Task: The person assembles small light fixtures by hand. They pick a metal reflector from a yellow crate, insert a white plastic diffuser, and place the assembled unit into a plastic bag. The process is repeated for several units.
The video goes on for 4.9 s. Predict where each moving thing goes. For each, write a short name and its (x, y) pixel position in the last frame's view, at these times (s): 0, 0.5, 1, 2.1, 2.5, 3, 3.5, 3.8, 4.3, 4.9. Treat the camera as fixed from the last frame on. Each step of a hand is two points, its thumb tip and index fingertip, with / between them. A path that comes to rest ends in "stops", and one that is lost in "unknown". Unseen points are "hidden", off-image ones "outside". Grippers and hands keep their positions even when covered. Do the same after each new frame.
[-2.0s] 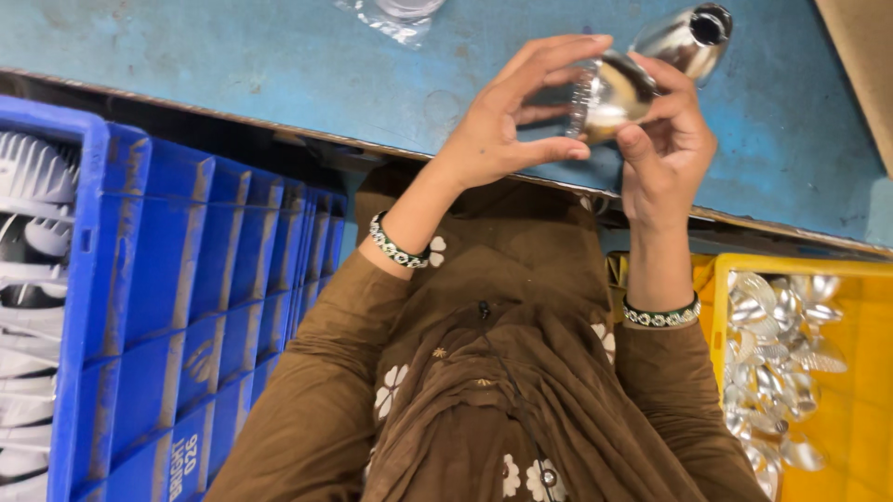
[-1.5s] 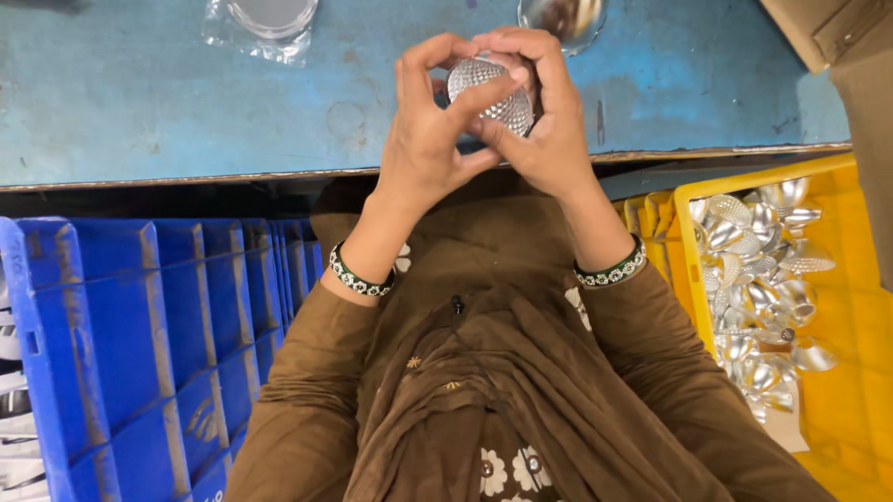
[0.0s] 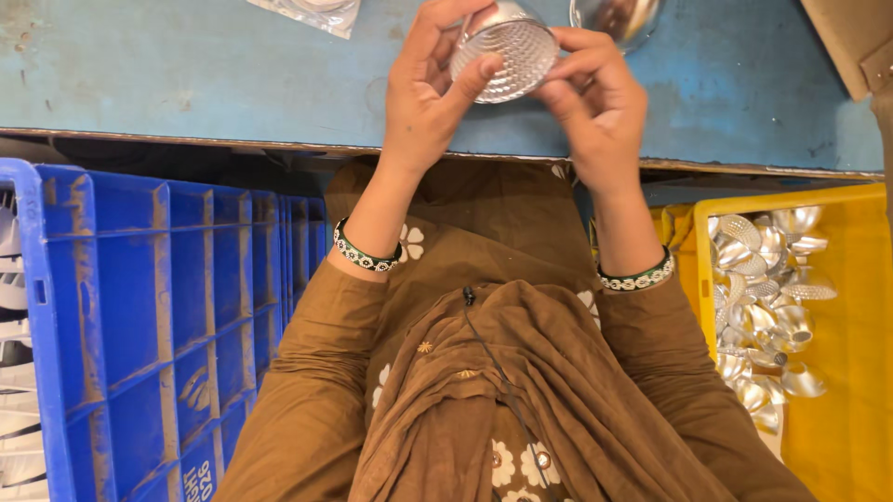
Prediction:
silver metal reflector cup: (504, 53) (510, 102) (532, 85) hidden hidden hidden hidden hidden hidden hidden
silver metal reflector cup: (617, 13) (617, 13) (617, 13) (617, 13) (617, 13) outside outside (524, 33) (514, 35) (522, 36)
left hand: (504, 67)/(489, 9) (517, 105)/(521, 57) (518, 106)/(503, 29) (503, 60)/(510, 42) (505, 63)/(511, 50) (487, 67)/(499, 51) (482, 66)/(494, 50) outside outside (478, 79)/outside
right hand: (550, 78)/(565, 65) (530, 101)/(546, 63) (552, 87)/(566, 46) (812, 254)/(822, 258) (656, 115)/(696, 93) (616, 18)/outside outside (589, 37)/(576, 47) (552, 49)/(548, 51) (529, 84)/(540, 57)

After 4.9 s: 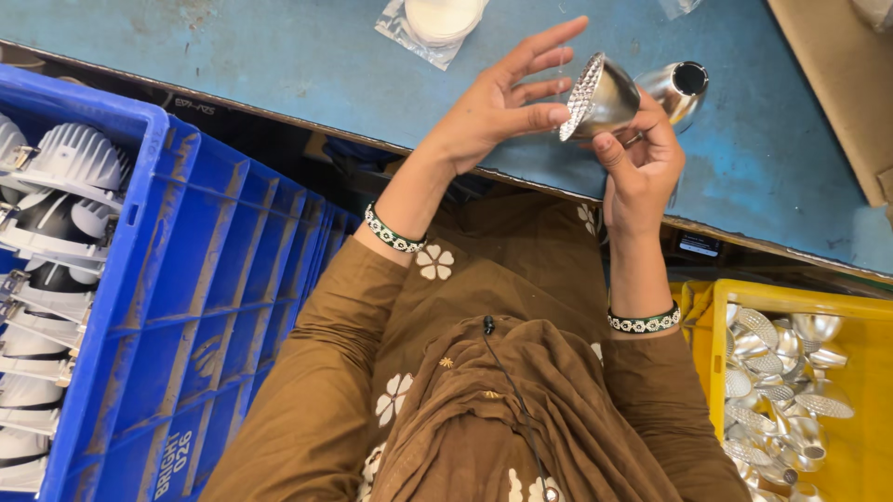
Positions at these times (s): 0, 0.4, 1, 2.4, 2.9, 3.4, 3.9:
silver metal reflector cup: (601, 99) (592, 100) (584, 111) (588, 112) (587, 117) (578, 143) (586, 146)
clear plastic diffuser disc: (550, 84) (559, 99) (559, 111) (563, 111) (564, 117) (578, 144) (586, 158)
left hand: (562, 124)/(567, 34) (552, 147)/(557, 59) (557, 157)/(560, 74) (558, 158)/(560, 76) (559, 163)/(563, 82) (579, 179)/(580, 95) (574, 176)/(579, 106)
right hand: (601, 136)/(613, 118) (592, 140)/(608, 123) (587, 145)/(604, 131) (586, 146)/(607, 133) (582, 151)/(612, 127) (573, 152)/(608, 107) (591, 155)/(606, 130)

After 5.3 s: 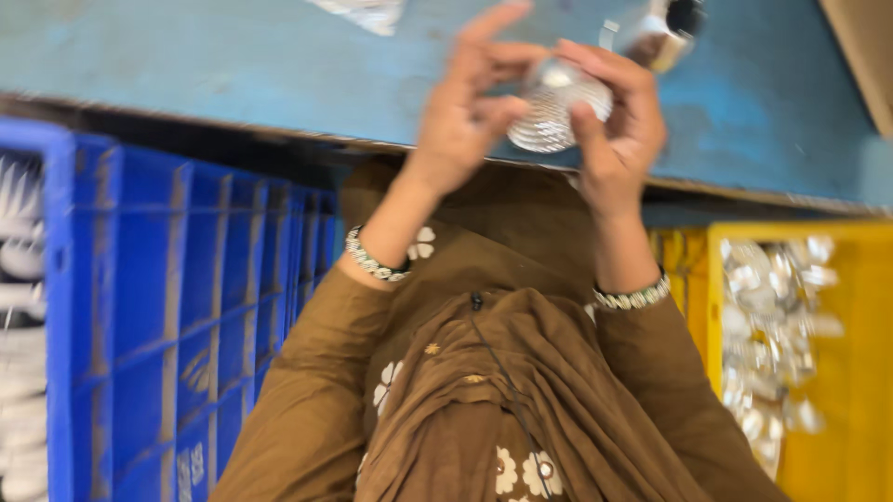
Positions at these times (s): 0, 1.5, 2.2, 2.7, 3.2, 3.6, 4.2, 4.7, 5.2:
silver metal reflector cup: (656, 33) (656, 33) (656, 33) (656, 33) (644, 31) (617, 34) (572, 57) (568, 64) (569, 67)
clear plastic diffuser disc: hidden hidden hidden (518, 43) (512, 44) (515, 47) (530, 57) (533, 68) (536, 70)
right hand: (577, 99)/(590, 57) (772, 223)/(772, 222) (743, 206)/(741, 204) (651, 65)/(717, 20) (639, 44)/(690, 23) (627, 60)/(640, 51) (572, 110)/(595, 83) (570, 115)/(590, 87) (567, 116)/(588, 93)

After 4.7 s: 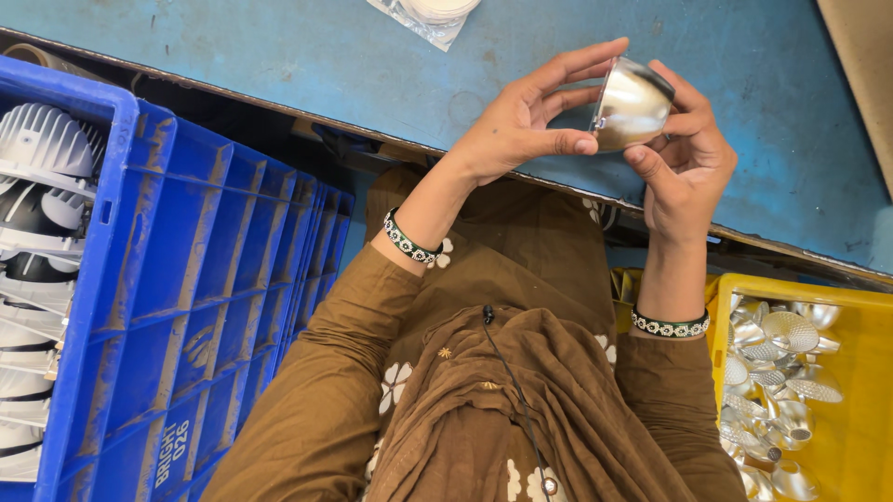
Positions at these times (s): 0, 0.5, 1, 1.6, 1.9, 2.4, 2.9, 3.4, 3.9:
silver metal reflector cup: (632, 105) (632, 107) (627, 112) (643, 143) (652, 145) (653, 146) (605, 151) (610, 152) (771, 301)
clear plastic diffuser disc: (604, 102) (606, 104) (611, 104) (655, 143) (662, 147) (662, 159) (615, 156) (619, 157) (779, 301)
left hand: (588, 158)/(610, 53) (592, 158)/(610, 56) (604, 157)/(623, 57) (643, 182)/(673, 92) (637, 176)/(657, 97) (636, 170)/(644, 98) (627, 144)/(643, 115) (632, 147)/(643, 115) (622, 113)/(630, 82)
right hand: (628, 150)/(651, 128) (626, 150)/(648, 132) (636, 152)/(654, 142) (637, 141)/(679, 90) (659, 152)/(691, 99) (678, 146)/(696, 123) (629, 148)/(654, 119) (640, 149)/(662, 117) (806, 301)/(812, 282)

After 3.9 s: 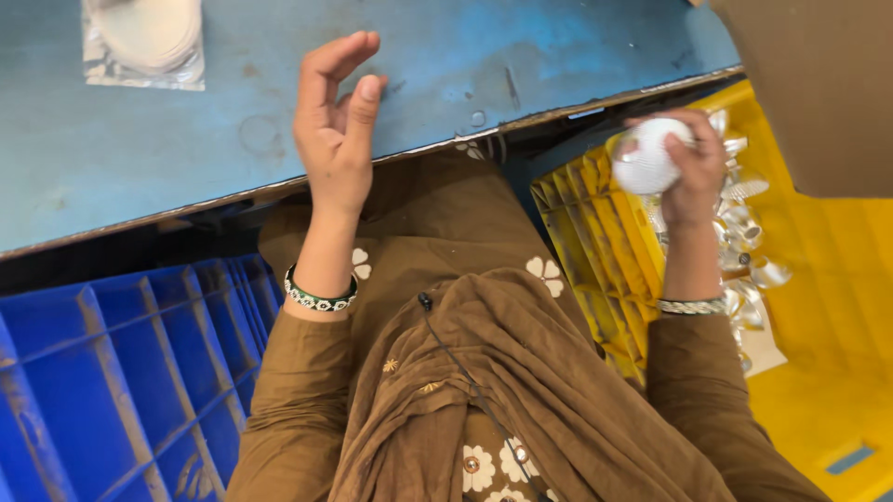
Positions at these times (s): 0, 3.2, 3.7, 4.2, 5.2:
reflector in a thin plastic bag: hidden hidden hidden (383, 50) (368, 40)
left hand: (374, 81)/(362, 46) (408, 60)/(405, 44) (415, 64)/outside (415, 70)/outside (398, 61)/outside
right hand: (667, 144)/(666, 123) outside outside outside (430, 4)/outside

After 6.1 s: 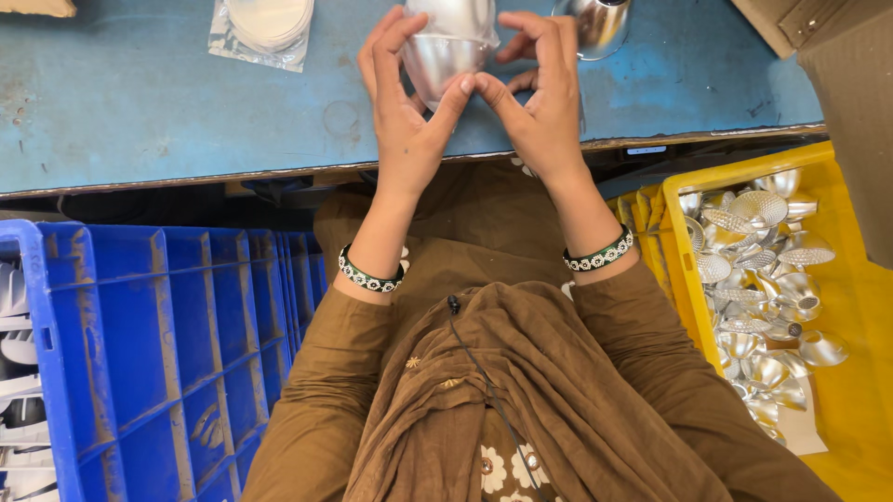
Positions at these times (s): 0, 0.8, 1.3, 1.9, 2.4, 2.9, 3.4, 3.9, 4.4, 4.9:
stack of plastic-wrapped reflectors: (452, 17) (427, 33) stops
reflector in a thin plastic bag: (444, 67) (462, 73) (463, 77) (521, 95) (519, 94) (472, 89) (495, 88) (498, 105) (466, 87) (501, 94)
left hand: (470, 80)/(420, 27) (454, 85)/(449, 87) (476, 118)/(467, 67) (479, 119)/(459, 110) (471, 89)/(472, 89) (470, 108)/(444, 36) (473, 116)/(446, 41) (484, 131)/(461, 54) (464, 106)/(445, 49) (473, 121)/(448, 44)
right hand: (473, 84)/(508, 25) (487, 115)/(508, 35) (485, 103)/(504, 88) (581, 51)/(589, 48) (598, 46)/(598, 47) (499, 96)/(516, 74) (564, 56)/(566, 52) (576, 47)/(565, 51) (492, 82)/(508, 75) (577, 33)/(570, 25)

